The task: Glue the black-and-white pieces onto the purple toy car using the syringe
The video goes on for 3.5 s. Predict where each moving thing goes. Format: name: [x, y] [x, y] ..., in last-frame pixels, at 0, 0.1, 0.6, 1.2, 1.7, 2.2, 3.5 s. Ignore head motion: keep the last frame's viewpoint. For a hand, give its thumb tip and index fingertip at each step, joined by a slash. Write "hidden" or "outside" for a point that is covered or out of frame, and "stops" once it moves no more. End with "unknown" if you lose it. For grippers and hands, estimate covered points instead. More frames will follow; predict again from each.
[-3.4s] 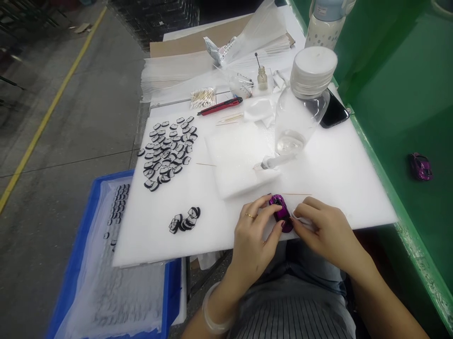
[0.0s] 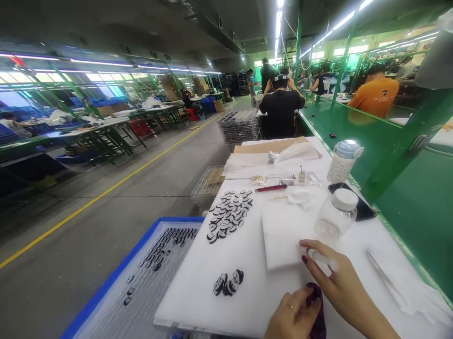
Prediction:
purple toy car: hidden [317, 310] [324, 323] [324, 316] stops
clear plastic syringe: [322, 258] [324, 260] [370, 287] [389, 302] [385, 304] [387, 307] outside
right hand: [309, 255]/[302, 243] [308, 255]/[300, 250] [352, 277]/[364, 296] [433, 291]/[394, 334] [424, 291]/[384, 331] [425, 296]/[384, 332] outside

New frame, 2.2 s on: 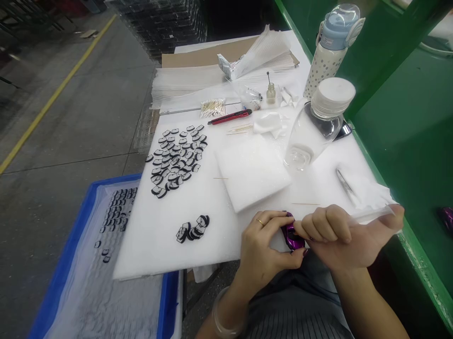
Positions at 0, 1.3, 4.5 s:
purple toy car: [292, 233] [295, 233] [285, 215]
clear plastic syringe: [356, 218] [371, 254] [272, 170]
white wiping cloth: [364, 188] [364, 188] [317, 232]
left hand: [299, 246]/[295, 222] [304, 247]/[296, 221] [262, 232]/[268, 225]
right hand: [406, 204]/[349, 238] outside/[358, 261] [306, 237]/[304, 236]

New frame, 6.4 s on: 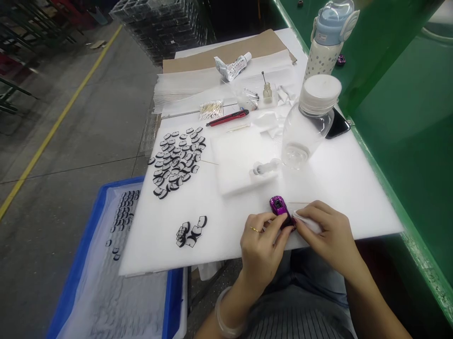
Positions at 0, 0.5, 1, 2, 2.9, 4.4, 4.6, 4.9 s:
purple toy car: [281, 212] [282, 213] [281, 210] [382, 193] outside hidden hidden hidden
purple toy car: [340, 60] [340, 60] [340, 60] [340, 60] [340, 60] [388, 143] [392, 148] [261, 236]
white wiping cloth: [309, 223] [305, 222] [296, 223] [332, 175] stops
left hand: [286, 223]/[286, 214] [277, 220]/[282, 210] [280, 228]/[286, 203] [274, 227]/[282, 214] [276, 226]/[283, 217] unknown
right hand: [298, 218]/[295, 218] [295, 217]/[292, 219] [295, 226]/[288, 221] [375, 200]/[386, 187] [306, 157]/[306, 138] [392, 147]/[386, 144] [390, 156]/[390, 144] [275, 227]/[267, 227]

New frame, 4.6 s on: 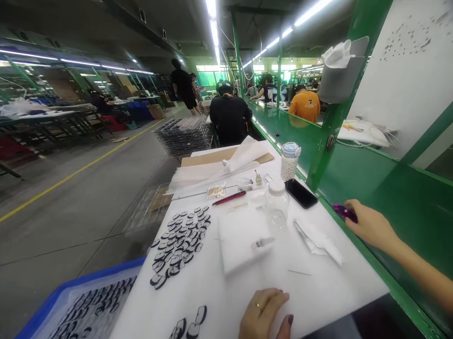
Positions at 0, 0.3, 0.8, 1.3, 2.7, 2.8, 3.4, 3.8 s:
purple toy car: [345, 212] [268, 307] [279, 304] [283, 295] [285, 296] stops
clear plastic syringe: [263, 243] [263, 243] [269, 239] [329, 265] [324, 278] [326, 283] [324, 295] [312, 242]
left hand: [280, 310]/[288, 297] [265, 316]/[270, 284] [281, 332]/[285, 294] [288, 310]/[284, 278] [288, 309]/[284, 279] [290, 310]/[283, 279] [294, 311]/[285, 279] [299, 320]/[285, 286]
right hand: [348, 217]/[345, 207] [278, 300]/[271, 303] [260, 249]/[260, 258] [354, 243]/[331, 283] [342, 264]/[322, 296] [344, 269]/[324, 299] [339, 285]/[324, 311] [278, 241]/[282, 264]

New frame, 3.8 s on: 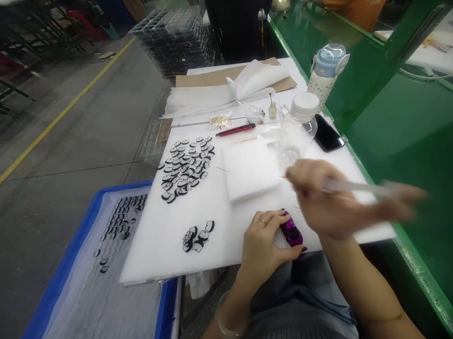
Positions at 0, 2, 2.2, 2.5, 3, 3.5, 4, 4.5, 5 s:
clear plastic syringe: [347, 186] [278, 177] stops
white wiping cloth: hidden hidden hidden [373, 144] [371, 139] [367, 126] [284, 227] [278, 240] [314, 231]
clear bottle with white cap: [298, 132] [298, 132] [296, 136] [345, 138] [325, 136] [296, 133] stops
small black-and-white piece: hidden [264, 226] [268, 226] [266, 229] [273, 231] [272, 234] [267, 233] [271, 236] [273, 242]
left hand: [298, 247]/[289, 222] [260, 229]/[263, 221] [264, 228]/[270, 221] [260, 228]/[265, 220] [267, 229]/[275, 225] [268, 234]/[276, 228] [270, 233]/[274, 225] [274, 234]/[276, 228] [277, 243]/[276, 232]
right hand: [301, 178]/[297, 205] [344, 77]/[336, 93] [296, 111]/[300, 99] [386, 116]/[372, 123] unknown

